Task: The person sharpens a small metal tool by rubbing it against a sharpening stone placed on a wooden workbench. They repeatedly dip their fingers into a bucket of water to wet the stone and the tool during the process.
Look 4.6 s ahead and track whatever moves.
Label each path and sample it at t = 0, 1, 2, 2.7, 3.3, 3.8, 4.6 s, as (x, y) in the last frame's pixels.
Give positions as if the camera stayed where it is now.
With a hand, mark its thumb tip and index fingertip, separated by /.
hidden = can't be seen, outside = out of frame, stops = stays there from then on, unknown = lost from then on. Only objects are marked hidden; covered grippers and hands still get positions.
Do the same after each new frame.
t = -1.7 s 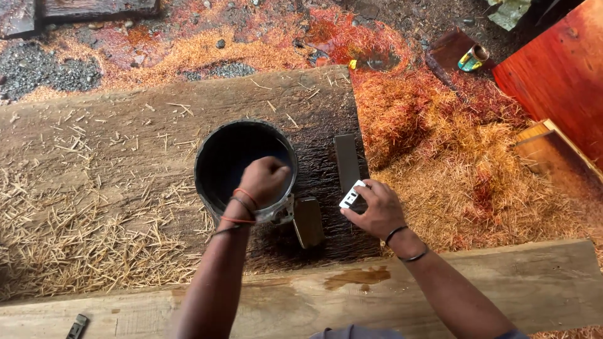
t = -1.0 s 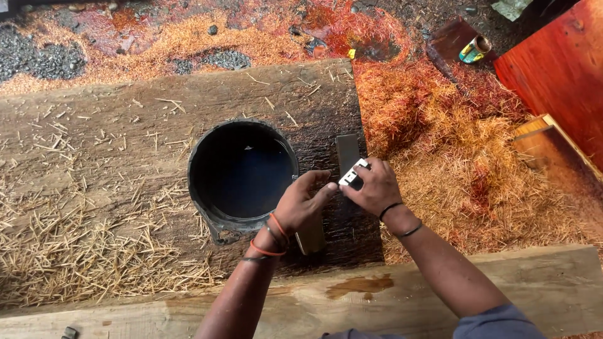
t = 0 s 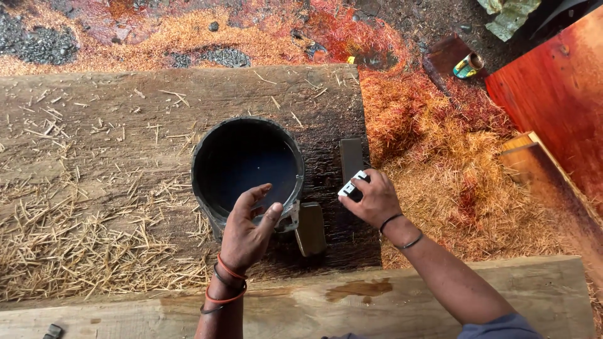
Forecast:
small slotted metal planer blade: (352, 185) (348, 189) (348, 196) (365, 150) (366, 184) (365, 166) (353, 190)
left hand: (279, 204)/(269, 185) (274, 209)/(263, 189) (271, 215)/(261, 194) (262, 219)/(252, 198) (264, 222)/(254, 202) (258, 223)/(248, 204) (264, 223)/(254, 202)
right hand: (343, 198)/(353, 182) (339, 203)/(349, 187) (340, 211)/(349, 195) (355, 156)/(368, 146) (356, 196)/(368, 183) (354, 177)/(367, 163) (344, 202)/(354, 189)

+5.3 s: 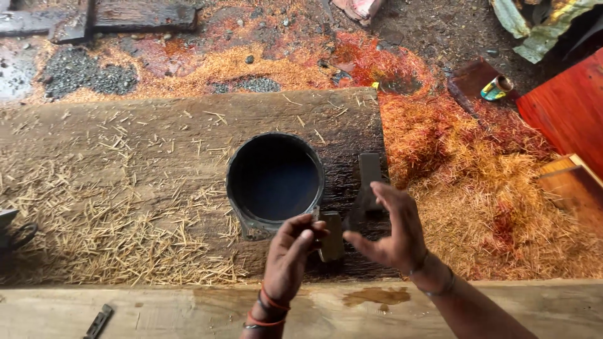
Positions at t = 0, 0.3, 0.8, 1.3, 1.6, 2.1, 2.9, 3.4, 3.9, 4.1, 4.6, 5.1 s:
small slotted metal planer blade: (359, 209) (359, 235) (359, 245) (355, 246) (353, 250) (361, 260) (380, 217) (380, 209) (374, 188) (375, 195) (372, 184) (381, 200)
left hand: (308, 235)/(311, 216) (331, 255)/(336, 233) (337, 260)/(341, 244) (336, 258)/(340, 244) (335, 259)/(340, 245) (339, 287)/(338, 238) (346, 233)/(325, 200) (314, 206)/(298, 191) (305, 206)/(289, 191) (303, 206)/(287, 192) (296, 205)/(280, 190) (285, 195)/(275, 188)
right hand: (346, 233)/(374, 186) (346, 269)/(379, 221) (347, 282)/(380, 229) (345, 286)/(378, 231) (342, 293)/(372, 236) (360, 294)/(372, 225) (391, 210)/(385, 212) (385, 202)/(385, 205) (378, 188)/(374, 174) (380, 198)/(373, 184) (380, 191)/(367, 171) (391, 207)/(378, 187)

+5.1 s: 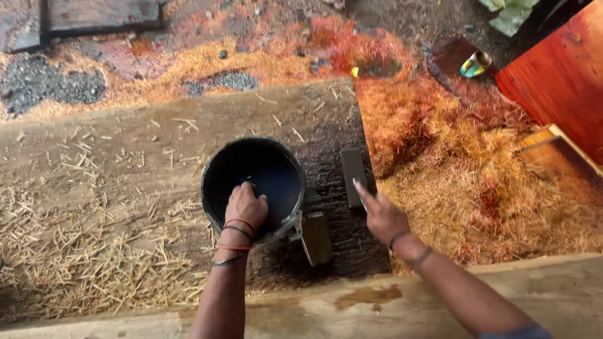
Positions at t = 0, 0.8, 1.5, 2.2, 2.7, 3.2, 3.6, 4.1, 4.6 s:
small slotted metal planer blade: (361, 195) (358, 191) (348, 162) (356, 197) (353, 185) (350, 168) (354, 181) (361, 144) (316, 278)
left hand: (263, 197)/(253, 190) (345, 229)/(346, 208) (336, 277)/(335, 263) (338, 276)/(336, 263) (338, 275)/(337, 262) (336, 275)/(336, 264) (338, 277)/(338, 266) (321, 282)/(319, 271) (290, 294)/(289, 269)
right hand: (371, 201)/(357, 181) (368, 204)/(355, 180) (352, 165)/(344, 151) (366, 201)/(352, 184) (360, 190)/(349, 173) (354, 175)/(346, 157) (359, 186)/(350, 171) (368, 149)/(365, 150) (323, 296)/(314, 282)

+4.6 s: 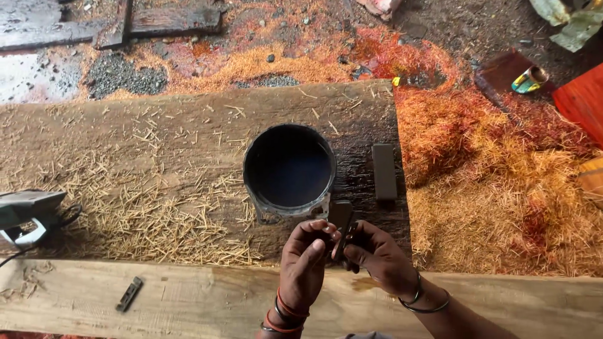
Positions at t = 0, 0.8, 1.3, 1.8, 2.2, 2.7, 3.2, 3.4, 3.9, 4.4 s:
small slotted metal planer blade: (343, 235) (342, 237) (341, 240) (339, 247) (337, 254) (333, 261) (333, 263) (335, 262) (351, 263) (376, 268)
left hand: (319, 244)/(321, 225) (330, 252)/(326, 230) (327, 250)/(325, 232) (327, 250)/(327, 236) (326, 250)/(327, 236) (324, 249)/(327, 238) (325, 259)/(332, 248) (332, 256)/(329, 257) (347, 266)/(343, 260) (370, 280)/(371, 274)
right hand: (346, 251)/(341, 239) (345, 254)/(335, 237) (343, 258)/(341, 248) (342, 264)/(340, 258) (338, 273)/(336, 260) (338, 279)/(332, 268) (336, 283)/(334, 272) (338, 279)/(335, 274) (345, 286)/(339, 267) (384, 275)/(356, 264)

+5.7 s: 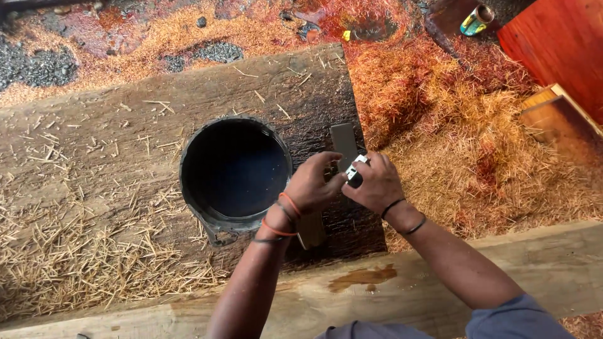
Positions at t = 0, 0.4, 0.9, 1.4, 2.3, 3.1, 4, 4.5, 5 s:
small slotted metal planer blade: (355, 169) (350, 140) (347, 185) (351, 155) (347, 171) (341, 138) (303, 257) (303, 269) (305, 274)
left hand: (343, 178)/(339, 156) (289, 191)/(283, 169) (259, 204)/(251, 184) (251, 215)/(243, 194) (246, 222)/(238, 202) (250, 233)/(241, 210) (284, 273)/(286, 242) (281, 276)/(286, 256) (286, 278)/(289, 260)
right hand: (344, 183)/(355, 166) (339, 149)/(354, 136) (340, 199)/(350, 181) (342, 167)/(357, 154) (339, 181)/(352, 170) (330, 153)/(349, 126) (295, 304)/(317, 246) (295, 320)/(318, 257) (294, 321)/(316, 269)

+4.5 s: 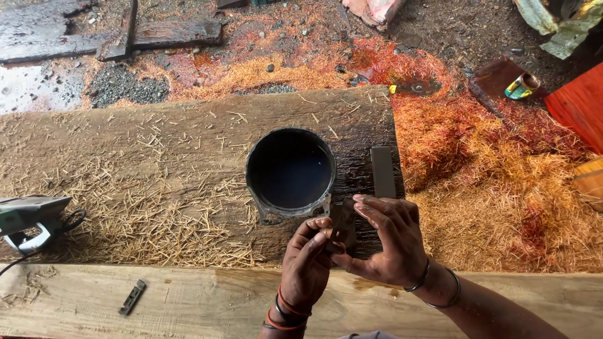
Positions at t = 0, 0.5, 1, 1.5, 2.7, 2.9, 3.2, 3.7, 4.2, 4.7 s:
small slotted metal planer blade: (341, 226) (342, 231) (369, 222) (432, 233) (440, 233) (439, 234) (441, 234) (433, 234) (441, 231) (391, 174)
olive-brown sharpening stone with rounded corners: (342, 222) (342, 222) (342, 222) (339, 217) (371, 207) (382, 172) (384, 167) (385, 167) (400, 159) (400, 159)
left hand: (321, 235)/(327, 221) (324, 239)/(329, 226) (319, 234)/(332, 219) (346, 225)/(349, 201) (372, 231)/(377, 188) (379, 195)/(385, 155) (380, 188)/(390, 150) (379, 191)/(392, 149) (294, 163)/(282, 161) (391, 161)/(393, 160)
right hand: (330, 258)/(357, 205) (329, 260)/(355, 213) (358, 252)/(385, 201) (419, 244)/(447, 223) (428, 246)/(456, 221) (427, 246)/(455, 224) (429, 248)/(456, 223) (423, 249)/(448, 224) (439, 245)/(446, 225) (386, 186)/(395, 166)

